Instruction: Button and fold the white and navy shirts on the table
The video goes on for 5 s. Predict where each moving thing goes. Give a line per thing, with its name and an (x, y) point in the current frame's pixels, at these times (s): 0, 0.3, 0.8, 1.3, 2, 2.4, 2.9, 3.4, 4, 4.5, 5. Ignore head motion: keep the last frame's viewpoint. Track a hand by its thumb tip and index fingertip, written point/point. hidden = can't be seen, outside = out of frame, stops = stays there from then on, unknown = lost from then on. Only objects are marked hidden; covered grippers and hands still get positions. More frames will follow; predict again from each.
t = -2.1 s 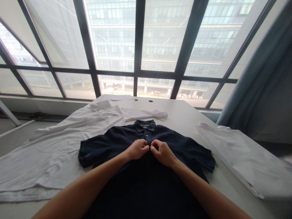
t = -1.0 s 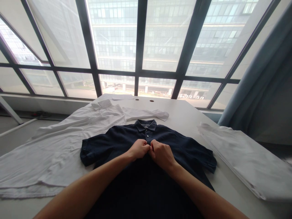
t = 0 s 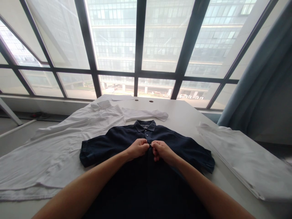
navy short-sleeved shirt: (148, 172) (148, 172) (147, 171) (147, 172) (147, 172) (147, 172) (147, 170) (147, 167) (146, 153) (143, 159) (143, 158)
left hand: (154, 146)/(148, 147) (153, 146)/(147, 146) (149, 147)/(146, 148) (148, 148)/(146, 152) (148, 147)/(146, 148) (146, 147)/(146, 144) (128, 137)/(127, 130) (124, 128)/(122, 126) (120, 109)/(117, 106) (107, 128)/(102, 130) (100, 117)/(95, 118)
right hand: (150, 145)/(152, 149) (151, 146)/(152, 149) (152, 147)/(153, 149) (151, 148)/(151, 148) (151, 146)/(152, 148) (152, 146)/(153, 148) (171, 138)/(172, 133) (176, 132)/(176, 132) (176, 114)/(178, 113) (183, 133)/(190, 135) (191, 126)/(193, 122)

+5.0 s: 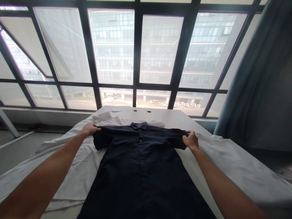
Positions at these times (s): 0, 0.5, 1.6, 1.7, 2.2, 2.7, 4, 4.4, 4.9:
navy short-sleeved shirt: (142, 168) (142, 168) (144, 174) (144, 172) (140, 169) (140, 171) (144, 173) stops
left hand: (102, 129)/(98, 130) (127, 123)/(125, 118) (129, 158)/(129, 154) (128, 145)/(128, 140) (124, 129)/(122, 131) (134, 148)/(133, 140) (137, 150)/(135, 142) (115, 155)/(115, 147) (108, 175)/(105, 163)
right hand: (185, 136)/(187, 132) (165, 129)/(165, 122) (160, 165)/(161, 154) (150, 160)/(150, 151) (131, 161)/(131, 148) (146, 155)/(147, 146) (142, 145)/(144, 138) (169, 170)/(170, 159) (184, 182)/(183, 168)

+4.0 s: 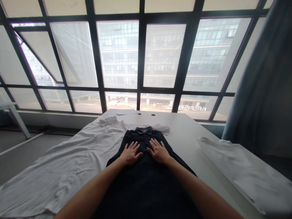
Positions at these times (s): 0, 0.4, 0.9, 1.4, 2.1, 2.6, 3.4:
navy short-sleeved shirt: (146, 171) (146, 171) (146, 171) (149, 183) (148, 187) (151, 186) (159, 186)
left hand: (143, 153)/(140, 145) (122, 157)/(121, 150) (115, 177)/(112, 165) (110, 191)/(106, 177) outside unknown
right hand: (147, 148)/(150, 142) (176, 175)/(176, 164) (191, 188)/(190, 174) (195, 193)/(193, 174) (201, 218)/outside outside/(216, 215) (205, 215)/(209, 212)

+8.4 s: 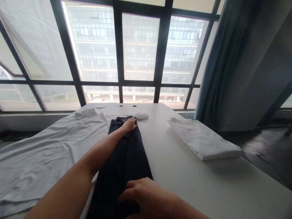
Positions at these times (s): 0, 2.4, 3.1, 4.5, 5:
navy short-sleeved shirt: (125, 164) (126, 169) (123, 172) (127, 162) (125, 165)
right hand: outside/(117, 204) outside outside/(108, 214) unknown

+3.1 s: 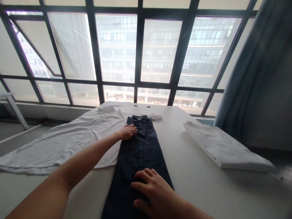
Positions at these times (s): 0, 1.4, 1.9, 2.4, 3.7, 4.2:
navy short-sleeved shirt: (139, 162) (140, 157) (141, 157) (139, 159) (139, 154) (139, 153)
left hand: (136, 133)/(137, 133) (137, 124)/(135, 120) (142, 126)/(139, 125) (150, 131)/(148, 132) (153, 129)/(154, 125) (154, 123)/(152, 121)

